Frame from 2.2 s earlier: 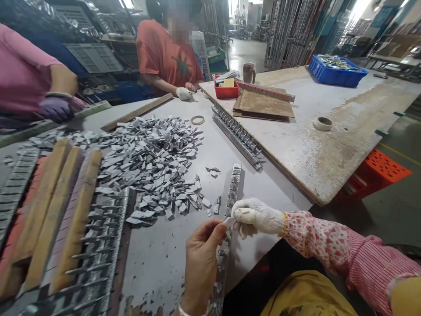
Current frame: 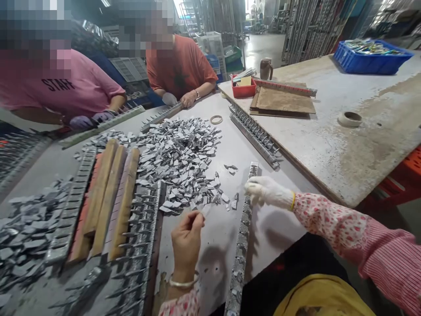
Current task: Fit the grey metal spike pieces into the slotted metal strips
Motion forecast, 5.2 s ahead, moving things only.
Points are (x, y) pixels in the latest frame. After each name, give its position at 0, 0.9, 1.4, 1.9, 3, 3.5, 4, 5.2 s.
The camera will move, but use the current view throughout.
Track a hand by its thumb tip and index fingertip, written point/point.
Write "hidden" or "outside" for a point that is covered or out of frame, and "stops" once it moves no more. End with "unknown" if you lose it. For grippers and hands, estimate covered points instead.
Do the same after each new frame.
slotted metal strip: (243, 237) (243, 237) (243, 237) (247, 212) (247, 211) (248, 210) (247, 210) (248, 226)
grey metal spike piece: (203, 213) (244, 225) (248, 190) (252, 161) (252, 164) (252, 162) (253, 166) (253, 166)
left hand: (201, 214)/(203, 217) (243, 230)/(244, 231) (246, 219)/(246, 222) (250, 234)/(243, 210) (250, 232)/(243, 209) unknown
right hand: (244, 188)/(246, 194) (247, 226)/(248, 229) (251, 183)/(254, 192) (250, 160)/(257, 162) (249, 163)/(255, 161) (248, 162)/(256, 162) (251, 152)/(255, 161) (249, 227)/(257, 244)

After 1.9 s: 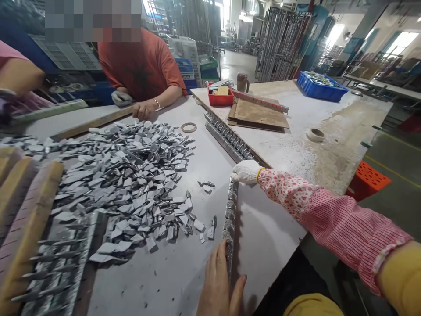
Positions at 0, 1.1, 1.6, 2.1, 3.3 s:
slotted metal strip: (230, 244) (229, 241) (229, 238) (230, 240) (235, 272)
right hand: (231, 176)/(238, 178) (229, 180)/(236, 177) (229, 179)/(238, 178) (233, 169)/(237, 179) (237, 275)/(247, 297)

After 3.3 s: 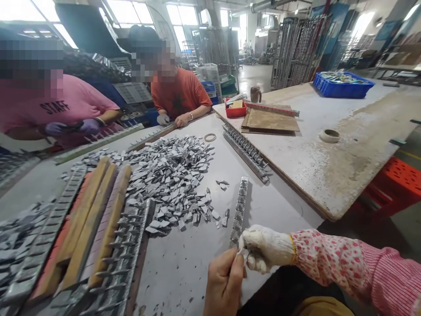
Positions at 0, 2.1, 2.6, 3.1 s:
slotted metal strip: (236, 241) hidden hidden (244, 164)
right hand: (236, 243)/(244, 260) (259, 182)/(267, 173) (259, 176)/(263, 171) (260, 182)/(260, 171)

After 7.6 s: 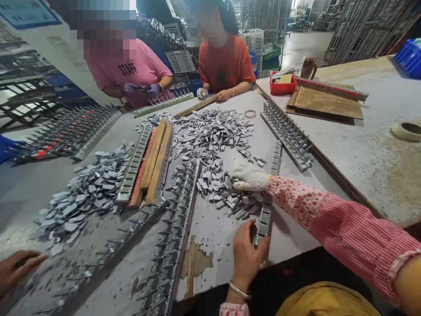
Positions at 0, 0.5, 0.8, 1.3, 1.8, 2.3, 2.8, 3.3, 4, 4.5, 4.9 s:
slotted metal strip: (269, 195) (270, 202) (271, 203) (271, 203) (269, 204) (269, 202) (271, 204) (271, 204) (271, 204) (272, 201) (269, 198)
grey metal spike piece: hidden hidden (246, 239) (283, 280) (262, 244) (255, 252) (258, 258) (258, 258) hidden hidden hidden
grey metal spike piece: hidden hidden hidden hidden hidden hidden (236, 210) (237, 216) (271, 263) (263, 231) (260, 237)
left hand: (258, 232)/(251, 223) (211, 200)/(213, 205) (244, 241)/(245, 251) (283, 284)/(287, 309) (266, 262)/(256, 252) (261, 258)/(254, 246) (238, 214)/(239, 215) (239, 217)/(240, 221) (272, 269)/(275, 291) (265, 253)/(256, 238) (261, 253)/(256, 238)
right hand: (236, 185)/(233, 179) (263, 257)/(252, 233) (261, 225)/(260, 223) (279, 268)/(287, 277) (263, 240)/(273, 246) (256, 256)/(270, 247) (273, 226)/(285, 233) (266, 216)/(270, 224) (274, 264)/(282, 275) (264, 229)/(275, 231) (255, 229)/(268, 230)

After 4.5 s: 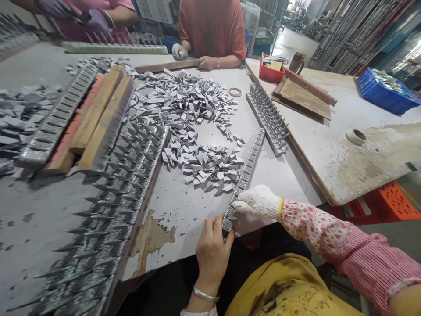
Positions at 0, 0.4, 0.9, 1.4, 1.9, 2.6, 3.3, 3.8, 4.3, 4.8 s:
grey metal spike piece: (233, 206) (229, 213) (227, 214) (229, 216) hidden hidden hidden hidden hidden hidden
grey metal spike piece: hidden hidden hidden hidden (240, 219) (248, 235) (236, 195) (231, 203) (238, 201) (238, 201)
grey metal spike piece: hidden hidden hidden hidden hidden hidden hidden hidden (223, 185) (249, 217)
left hand: (232, 227)/(224, 214) (228, 227)/(225, 214) (228, 228)/(224, 213) (228, 188)/(227, 187) (238, 221)/(239, 223) (247, 236)/(240, 261) (234, 218)/(227, 204) (232, 216)/(226, 201) (226, 185)/(224, 183) (244, 219)/(241, 230)
right hand: (234, 203)/(245, 207) (225, 204)/(238, 206) (227, 207)/(243, 208) (256, 195)/(263, 202) (248, 221)/(250, 225) (246, 223)/(252, 241) (234, 193)/(247, 198) (230, 196)/(244, 199) (245, 205)/(243, 197) (252, 205)/(250, 211)

